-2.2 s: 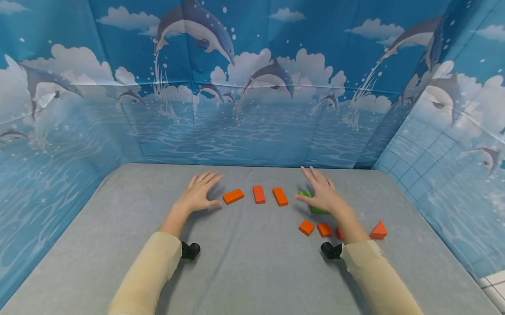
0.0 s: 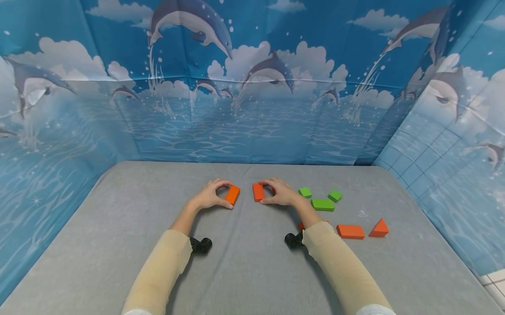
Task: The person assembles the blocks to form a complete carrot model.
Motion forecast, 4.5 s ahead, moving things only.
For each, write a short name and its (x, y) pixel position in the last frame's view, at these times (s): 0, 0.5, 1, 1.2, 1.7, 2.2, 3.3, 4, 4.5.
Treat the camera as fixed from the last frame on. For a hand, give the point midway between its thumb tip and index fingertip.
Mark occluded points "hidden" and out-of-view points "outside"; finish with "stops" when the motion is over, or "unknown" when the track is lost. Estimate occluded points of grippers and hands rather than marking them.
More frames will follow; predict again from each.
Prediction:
orange rectangular block: (233, 195) (237, 206) (240, 219) stops
red-orange rectangular block: (259, 192) (259, 192) (259, 192) (259, 191) (260, 191) (255, 206) (250, 217) stops
left hand: (241, 196) (246, 206) (249, 220) (248, 221) (248, 219) stops
right hand: (267, 192) (267, 192) (267, 192) (267, 192) (268, 190) (263, 205) (258, 216) (287, 188) (289, 193)

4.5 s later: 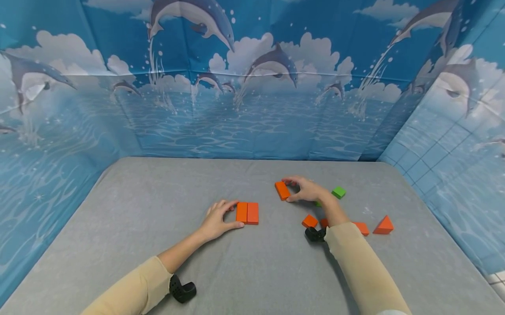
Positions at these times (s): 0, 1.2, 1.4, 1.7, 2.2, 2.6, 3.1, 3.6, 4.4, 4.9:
orange rectangular block: (282, 190) (264, 213) stops
small orange square block: (310, 222) (310, 222) (310, 222) (310, 222) (310, 222) (310, 222) (310, 222) (309, 222) (284, 221) (248, 227)
right hand: (292, 189) (273, 214) (272, 215) (272, 215) (273, 209) (297, 200) (320, 221) (319, 225) (293, 222) (259, 228)

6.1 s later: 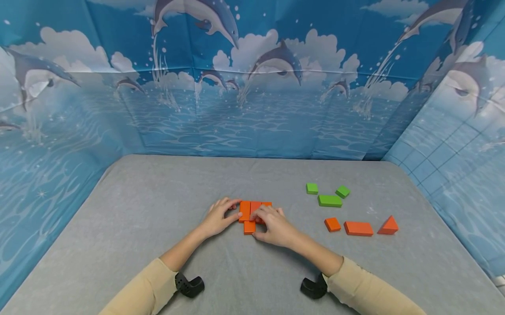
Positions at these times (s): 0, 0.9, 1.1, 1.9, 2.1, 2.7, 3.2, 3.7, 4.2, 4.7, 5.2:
small orange square block: (332, 225) (332, 225) (332, 225) (332, 225) (332, 225) (332, 225) (333, 224) (303, 216) (266, 225) (262, 226) (262, 227)
right hand: (258, 229) (254, 229) (254, 229) (289, 212) (315, 209) (341, 224) (340, 225) (310, 219) (275, 227) (269, 229) (269, 229)

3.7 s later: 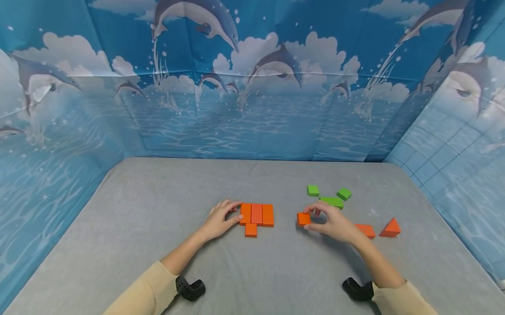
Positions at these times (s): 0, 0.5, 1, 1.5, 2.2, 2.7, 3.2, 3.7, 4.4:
small orange square block: (304, 219) (267, 228) (263, 229) stops
long red-orange block: (365, 231) (365, 231) (365, 231) (365, 231) (365, 231) (365, 231) (365, 231) (359, 229) (349, 224)
right hand: (311, 221) (275, 229) (269, 231) (270, 231) (275, 228) (335, 217) (371, 225) (373, 231) (361, 227)

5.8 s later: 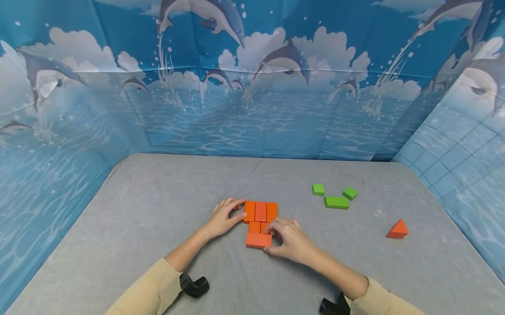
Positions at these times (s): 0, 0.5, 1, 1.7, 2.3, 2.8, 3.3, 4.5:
orange triangular block: (398, 230) (398, 230) (398, 230) (398, 230) (398, 230) (398, 230) (396, 230) (306, 226)
right hand: (273, 242) (274, 243) (274, 243) (291, 226) (381, 211) (403, 224) (403, 228) (317, 228)

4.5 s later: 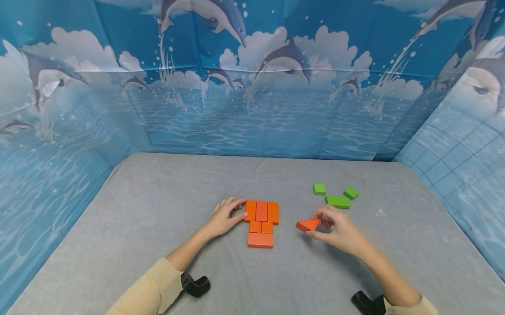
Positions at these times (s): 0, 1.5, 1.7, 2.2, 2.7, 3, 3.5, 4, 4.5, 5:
orange triangular block: (308, 226) (259, 249) stops
right hand: (318, 228) (266, 252) (266, 251) (267, 251) (267, 252) (268, 252) (268, 253) (310, 205) (351, 199) (351, 202)

